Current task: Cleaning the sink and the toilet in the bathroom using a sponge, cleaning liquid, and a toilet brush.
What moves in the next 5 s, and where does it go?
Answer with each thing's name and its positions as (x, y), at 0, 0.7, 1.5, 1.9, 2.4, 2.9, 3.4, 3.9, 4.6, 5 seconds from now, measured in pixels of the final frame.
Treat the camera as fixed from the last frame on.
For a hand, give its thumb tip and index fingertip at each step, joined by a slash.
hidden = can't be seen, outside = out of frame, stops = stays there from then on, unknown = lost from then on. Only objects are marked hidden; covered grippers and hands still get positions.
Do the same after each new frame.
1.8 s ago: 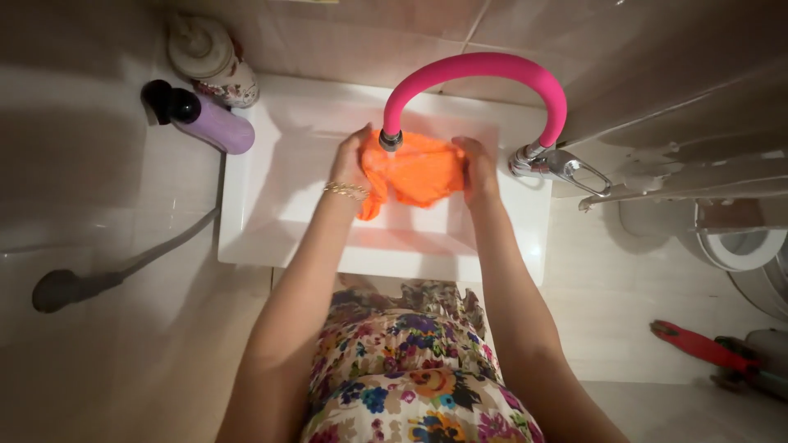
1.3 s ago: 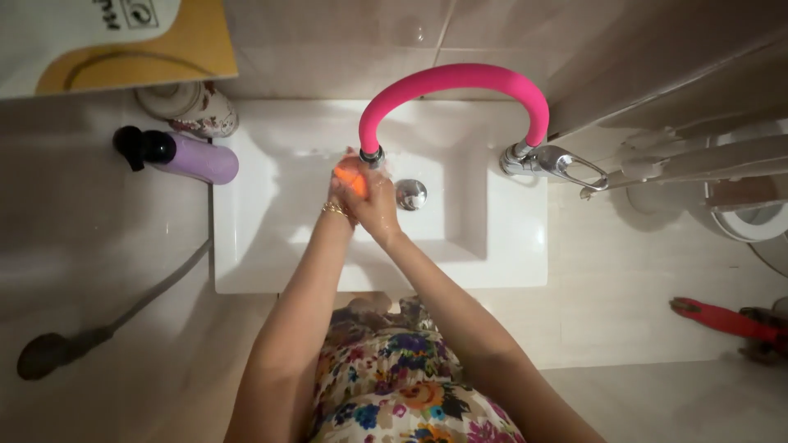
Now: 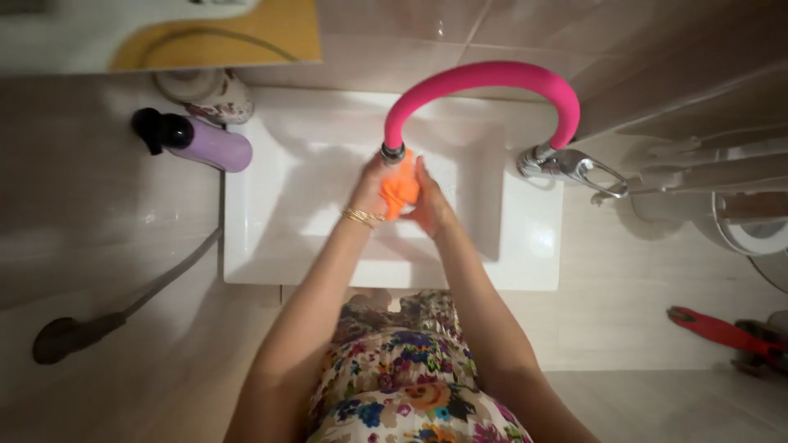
orange cleaning cloth: (399, 188) (387, 184) (312, 220) (296, 225) (337, 215) (408, 165) (382, 182) (378, 185) (375, 196) (408, 191)
pink flexible faucet spout: (488, 74) (488, 74) (454, 102) (444, 86) (478, 90) (463, 87) stops
left hand: (396, 159)/(397, 149) (381, 158)/(395, 172) (307, 209)/(292, 200) (290, 219)/(273, 205) (330, 193)/(326, 191) (402, 162)/(404, 155) (348, 179)/(345, 181) (371, 198)/(364, 181) (375, 168)/(375, 164) (368, 163)/(394, 164)
right hand: (423, 160)/(407, 162) (385, 147)/(391, 153) (337, 173)/(338, 159) (321, 120)/(323, 106) (409, 157)/(415, 148) (384, 171)/(381, 140) (403, 151)/(398, 155) (405, 153)/(410, 148) (389, 191)/(382, 179) (375, 186)/(367, 172)

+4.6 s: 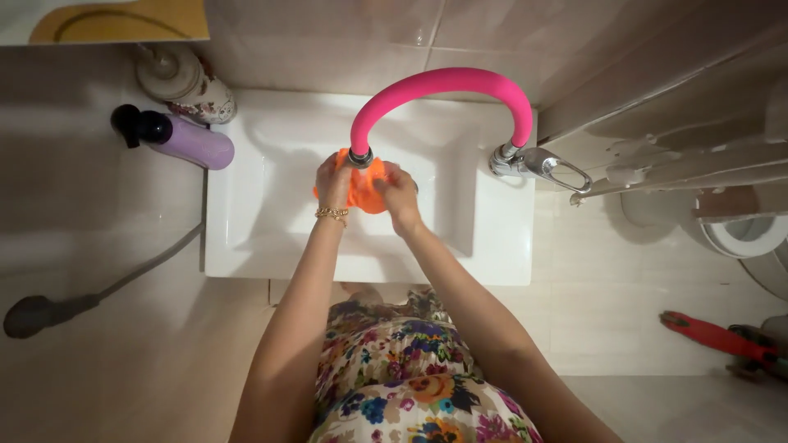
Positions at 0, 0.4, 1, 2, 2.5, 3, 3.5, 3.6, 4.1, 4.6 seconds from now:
orange cleaning cloth: (362, 186) (393, 179) (369, 177) (366, 170) (333, 184) (299, 192) (289, 204) (287, 206) (327, 184) (349, 162)
pink flexible faucet spout: (446, 80) (446, 80) (446, 80) (446, 80) (446, 80) (457, 86) (480, 82) (472, 72) (498, 57) (365, 59)
left hand: (362, 158)/(362, 154) (354, 153)/(380, 153) (351, 179)/(343, 183) (358, 151)/(377, 148) (311, 157)/(322, 157) (292, 176)/(288, 157) (272, 167)/(279, 173) (268, 170)/(274, 178) (324, 161)/(318, 149) (348, 141)/(343, 131)
right hand: (375, 180)/(369, 168) (361, 174)/(352, 161) (391, 136)/(397, 137) (345, 166)/(350, 155) (355, 180)/(339, 150) (387, 197)/(387, 190) (374, 122)/(385, 121) (351, 116)/(372, 117) (365, 121)/(369, 112) (527, 164)/(518, 143)

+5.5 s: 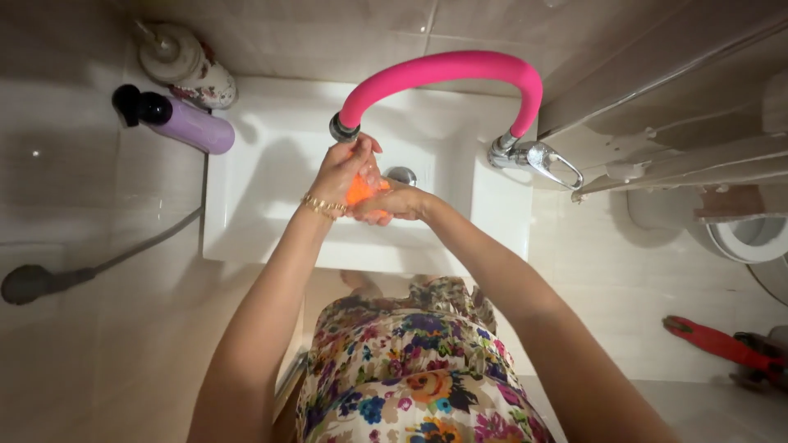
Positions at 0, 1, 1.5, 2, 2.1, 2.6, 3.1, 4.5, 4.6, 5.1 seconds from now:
orange cleaning cloth: (362, 190) (350, 215) (446, 265) (533, 342) (530, 351) (595, 387) (589, 291) (570, 240) (563, 248) (472, 291)
left hand: (366, 139)/(374, 148) (327, 170)/(340, 189) (437, 260)/(427, 255) (540, 303)/(548, 314) (542, 329)/(548, 337) (594, 345)/(580, 344) (600, 269)/(596, 270) (566, 231)/(559, 227) (560, 236)/(553, 232) (465, 283)/(459, 279)
right hand: (352, 216)/(349, 215) (359, 221)/(363, 220) (467, 249)/(463, 249) (580, 348)/(558, 315) (574, 346)/(554, 323) (620, 395)/(610, 381) (657, 348)/(649, 333) (748, 112)/(786, 55) (755, 110)/outside (739, 163)/(755, 136)

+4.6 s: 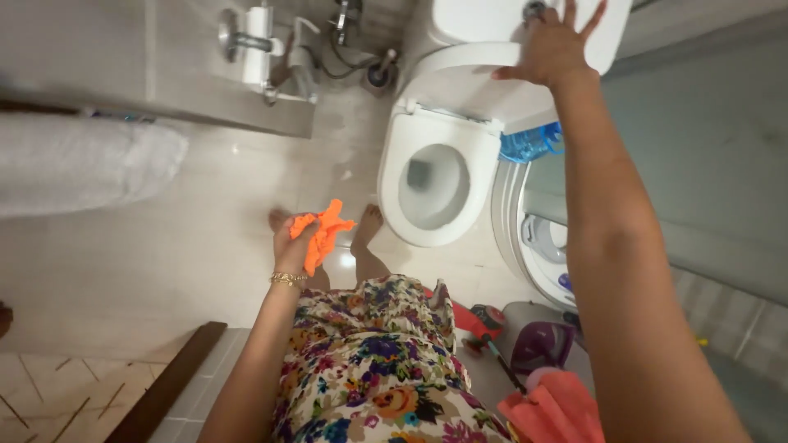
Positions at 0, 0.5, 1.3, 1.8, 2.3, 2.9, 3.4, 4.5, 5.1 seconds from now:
orange cleaning cloth: (321, 234) (231, 287) (114, 306) (192, 283) (205, 276) (181, 245) (266, 277) (265, 257) (282, 267)
white toilet seat: (435, 181) (435, 181) (435, 181) (435, 181) (435, 181) (435, 181) (421, 154) hidden (422, 7)
purple toilet cleaner bottle: (150, 222) (150, 222) (150, 222) (170, 138) (180, 99) outside (240, 213) (231, 181) (206, 211)
blue bottle cap: hidden hidden hidden hidden hidden (226, 213) (283, 258) (288, 225) (306, 247)
left hand: (316, 221)/(313, 216) (221, 279)/(216, 273) (104, 302)/(122, 292) (188, 283)/(178, 290) (206, 270)/(204, 273) (195, 249)/(177, 201) (283, 273)/(281, 246) (285, 247)/(272, 228) (301, 267)/(304, 243)
right hand: (495, 81)/(530, 14) (476, 141)/(485, 113) (250, 211)/(248, 191) (210, 69)/(212, 39) (230, 61)/(233, 56) (213, 223)/(215, 210) (382, 206)/(408, 195) unknown

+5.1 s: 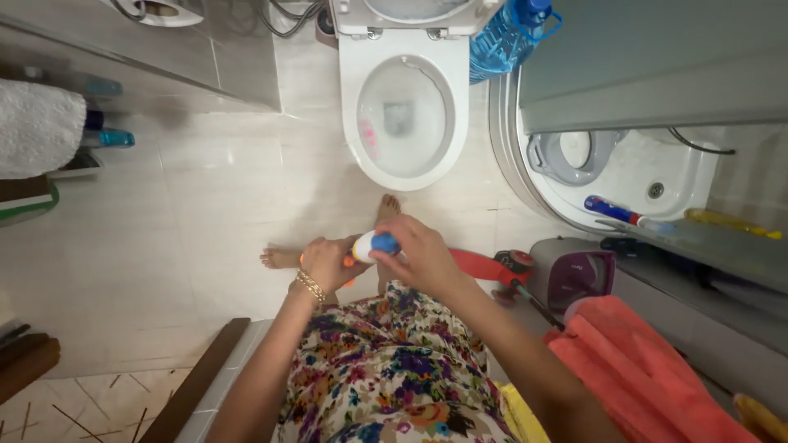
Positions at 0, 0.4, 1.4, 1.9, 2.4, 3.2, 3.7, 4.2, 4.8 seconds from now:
orange cleaning cloth: (348, 263) (349, 271) (381, 229) (318, 262) (331, 246) (325, 257) (330, 259) (334, 260) (337, 259)
purple toilet cleaner bottle: (368, 247) (379, 241) (412, 126) (392, 94) (386, 162) (418, 165) (434, 153) (461, 110) (409, 118)
blue bottle cap: (385, 242) (443, 231) hidden hidden hidden hidden hidden (480, 113) hidden
left hand: (367, 260)/(363, 235) (373, 266)/(362, 246) (386, 208)/(376, 204) (312, 243)/(310, 244) (328, 229)/(323, 228) (322, 238)/(317, 239) (327, 241)/(321, 242) (328, 243)/(323, 243) (334, 243)/(329, 243)
right hand: (374, 246)/(387, 230) (427, 244)/(425, 229) (420, 160)/(434, 151) (410, 123)/(425, 118) (396, 174)/(403, 175) (436, 181)/(446, 180) (456, 170)/(467, 157) (476, 119)/(478, 115) (453, 145)/(458, 139)

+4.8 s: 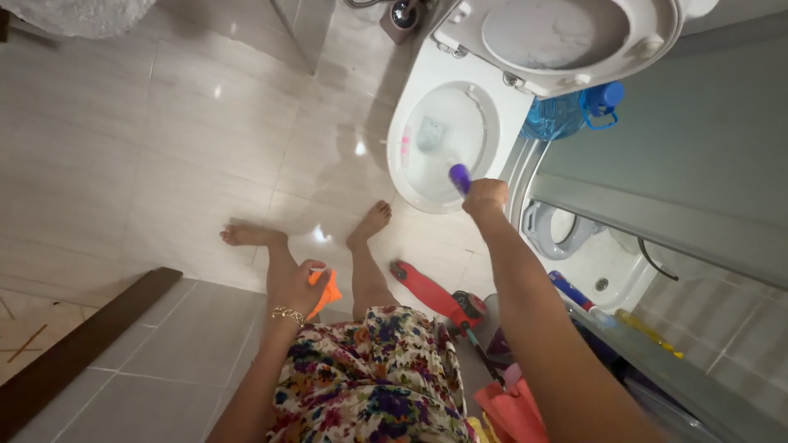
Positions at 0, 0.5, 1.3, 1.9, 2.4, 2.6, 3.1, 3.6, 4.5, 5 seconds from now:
orange cleaning cloth: (325, 290) (325, 292) (353, 216) (230, 224) (86, 272) (55, 282) (59, 282) (78, 373) (183, 218) (273, 211)
purple toilet cleaner bottle: (464, 183) (446, 217) (394, 236) (253, 260) (85, 316) (50, 320) (45, 280) (113, 128) (37, 44) hidden
blue bottle cap: hidden hidden hidden (299, 221) (154, 275) (55, 292) (149, 224) (167, 117) hidden hidden
left hand: (329, 274)/(321, 269) (330, 275)/(321, 269) (414, 255)/(385, 212) (307, 270)/(264, 229) (183, 311)/(139, 269) (156, 302)/(101, 273) (142, 275)/(78, 251) (108, 338)/(94, 333) (191, 205)/(188, 197) (258, 192)/(263, 185)
right hand: (477, 209)/(483, 203) (439, 227)/(452, 222) (380, 257)/(396, 249) (303, 232)/(303, 205) (145, 271)/(146, 247) (66, 308)/(19, 267) (142, 210)/(150, 223) (164, 127)/(170, 118) (327, 217)/(322, 206) (320, 17)/(322, 11)

